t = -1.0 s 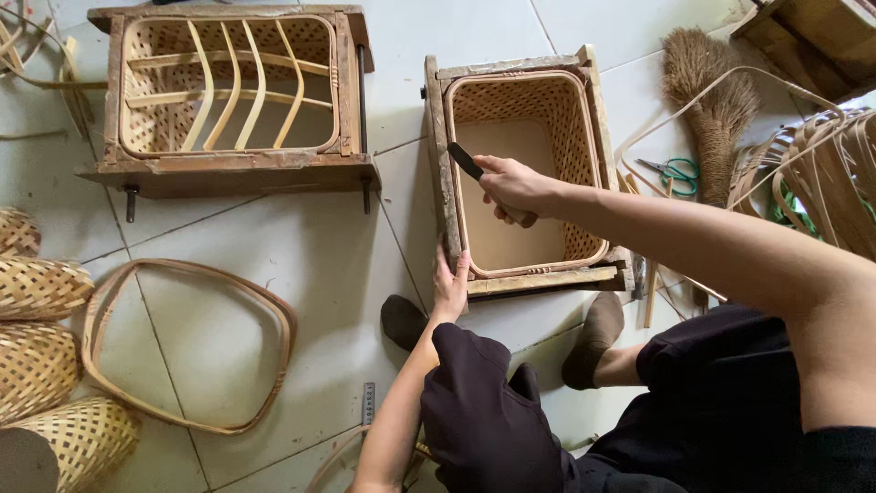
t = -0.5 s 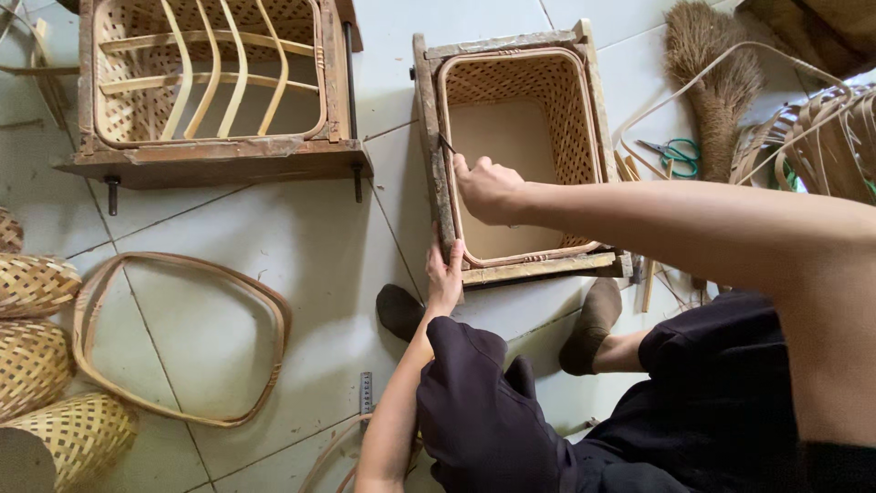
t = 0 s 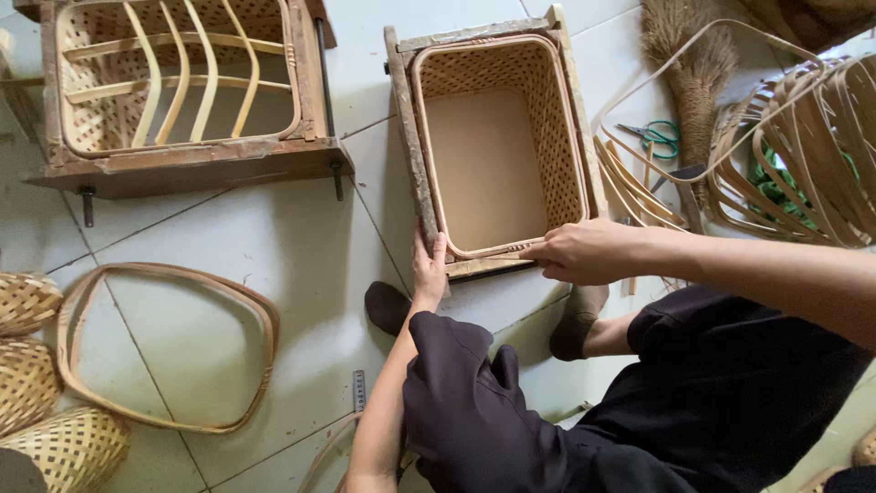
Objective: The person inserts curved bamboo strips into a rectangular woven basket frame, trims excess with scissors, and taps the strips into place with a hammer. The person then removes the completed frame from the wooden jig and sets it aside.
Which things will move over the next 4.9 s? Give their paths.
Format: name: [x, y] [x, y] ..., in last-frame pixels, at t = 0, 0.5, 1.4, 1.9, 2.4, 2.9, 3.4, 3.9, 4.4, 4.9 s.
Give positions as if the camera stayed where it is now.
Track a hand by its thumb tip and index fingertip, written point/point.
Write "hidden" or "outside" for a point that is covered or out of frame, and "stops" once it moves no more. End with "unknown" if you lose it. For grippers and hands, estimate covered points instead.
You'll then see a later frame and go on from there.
knife with dark blade and wooden handle: [517, 255] [540, 255] [499, 85] [484, 25] [462, 8] [644, 54] [659, 153] [687, 135] stops
left hand: [440, 236]/[423, 218] [467, 262]/[432, 221] [459, 263]/[427, 222] [456, 264]/[423, 225] [455, 268]/[421, 229] [452, 274]/[410, 219] [545, 266]/[545, 250] [548, 263]/[547, 249] [546, 263]/[551, 245] [436, 311]/[408, 277]
right hand: [544, 274]/[521, 254] [558, 266]/[524, 253] [552, 227]/[525, 206] [496, 26]/[484, 29] [480, 3]/[476, 3] [613, 109]/[611, 88] [603, 238]/[600, 213] [562, 288]/[583, 232] [576, 293]/[578, 247] [494, 277]/[492, 264]

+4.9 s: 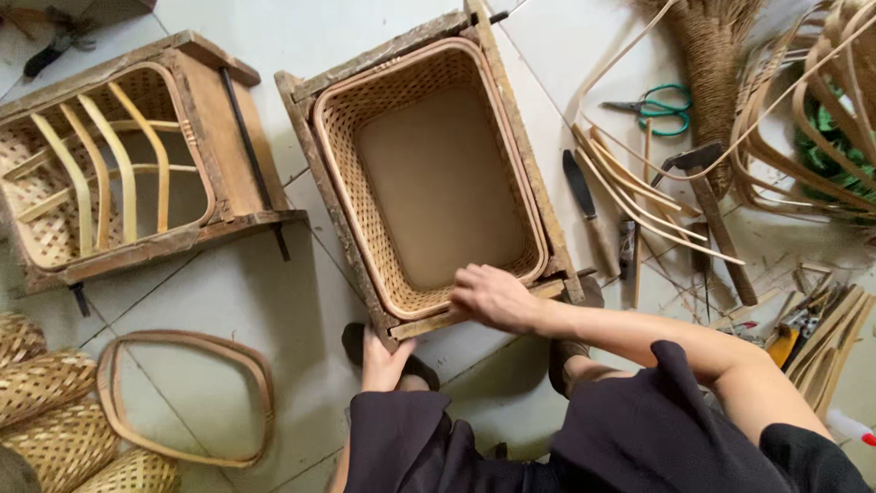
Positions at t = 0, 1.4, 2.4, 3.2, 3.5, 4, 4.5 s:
rectangular woven bamboo basket frame: [430, 178] [424, 177] [424, 158] [421, 167] [423, 167] outside outside
left hand: [414, 340]/[384, 307] [376, 249]/[337, 212] [361, 241]/[325, 197] [356, 239]/[320, 189] [355, 235]/[317, 185] [311, 189]/[267, 120] [417, 103]/[408, 45]
right hand: [457, 312]/[453, 298] [504, 190]/[513, 124] [501, 308]/[476, 290] [515, 315]/[482, 302] [520, 255]/[529, 214] [657, 143]/[674, 73] [668, 85]/[677, 30]

